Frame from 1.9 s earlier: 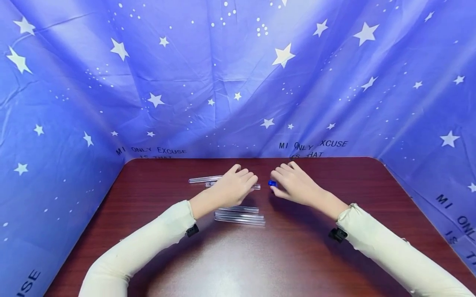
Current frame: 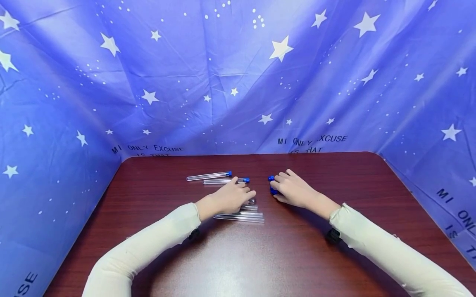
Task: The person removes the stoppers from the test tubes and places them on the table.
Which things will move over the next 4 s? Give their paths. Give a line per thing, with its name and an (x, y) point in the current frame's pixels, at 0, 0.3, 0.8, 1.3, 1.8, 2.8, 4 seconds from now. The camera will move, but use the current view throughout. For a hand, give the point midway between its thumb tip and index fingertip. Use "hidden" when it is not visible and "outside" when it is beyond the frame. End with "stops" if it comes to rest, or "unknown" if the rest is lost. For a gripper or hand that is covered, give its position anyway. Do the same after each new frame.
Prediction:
left hand: (257, 199) (256, 200) (255, 200) (256, 201) (257, 200) (237, 179) (241, 180)
right hand: (281, 192) (281, 192) (282, 192) (282, 192) (282, 190) (256, 179) (255, 182)

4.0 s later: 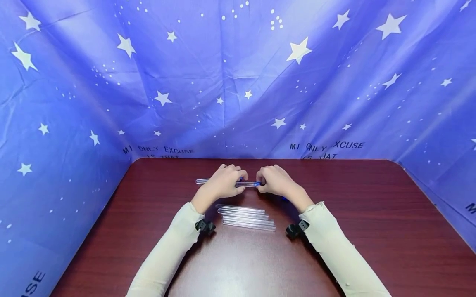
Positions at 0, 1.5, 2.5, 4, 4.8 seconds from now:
clear test tube: (235, 185) (230, 170) (229, 170) (230, 168) (231, 167)
blue stopper: (258, 184) (257, 172) stops
left hand: (252, 185) (260, 172) (259, 170) (262, 173) (263, 173)
right hand: (266, 188) (267, 176) stops

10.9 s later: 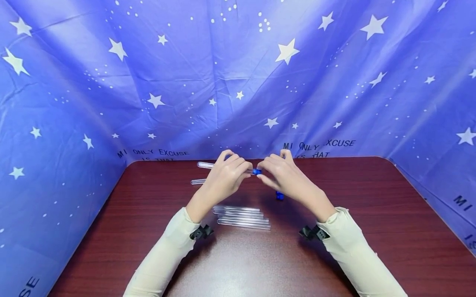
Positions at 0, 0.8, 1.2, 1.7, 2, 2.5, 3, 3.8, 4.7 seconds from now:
clear test tube: (225, 168) (226, 169) (230, 170) (232, 170) (231, 169) (232, 176) (233, 185) (233, 194) (234, 200)
blue stopper: (257, 172) (258, 172) (261, 173) (264, 172) (267, 173) (275, 183) (278, 193) (279, 199) (278, 202)
left hand: (257, 170) (258, 171) (262, 172) (262, 171) (262, 171) (260, 177) (263, 185) (263, 192) (263, 198)
right hand: (264, 174) (266, 175) (271, 176) (273, 174) (276, 173) (284, 184) (289, 193) (288, 198) (287, 201)

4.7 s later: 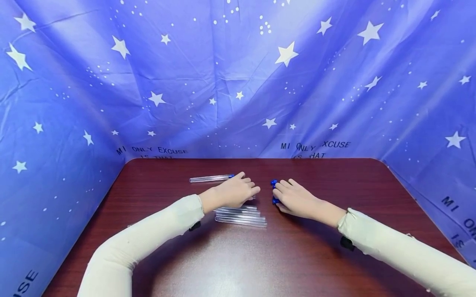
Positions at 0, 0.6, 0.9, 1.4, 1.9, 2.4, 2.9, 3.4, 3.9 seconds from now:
left hand: (260, 196) (260, 198) (260, 199) (260, 200) (261, 201) (260, 201) (260, 199) (255, 193) (242, 169)
right hand: (284, 200) (284, 200) (284, 201) (284, 200) (285, 200) (284, 199) (284, 199) (280, 196) (267, 170)

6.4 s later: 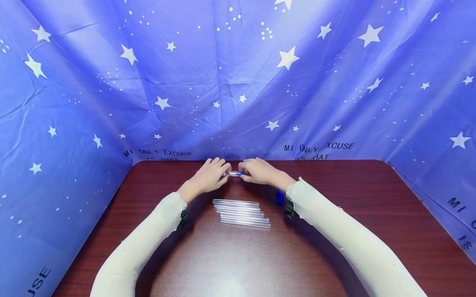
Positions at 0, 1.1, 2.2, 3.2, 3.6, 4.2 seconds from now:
clear test tube: (219, 175) (233, 172) (238, 182) stops
blue stopper: (240, 173) (265, 174) (268, 188) (269, 185) (267, 184) (264, 184)
left hand: (234, 174) (264, 173) (264, 186) stops
right hand: (248, 176) (272, 179) (279, 193) (279, 189) stops

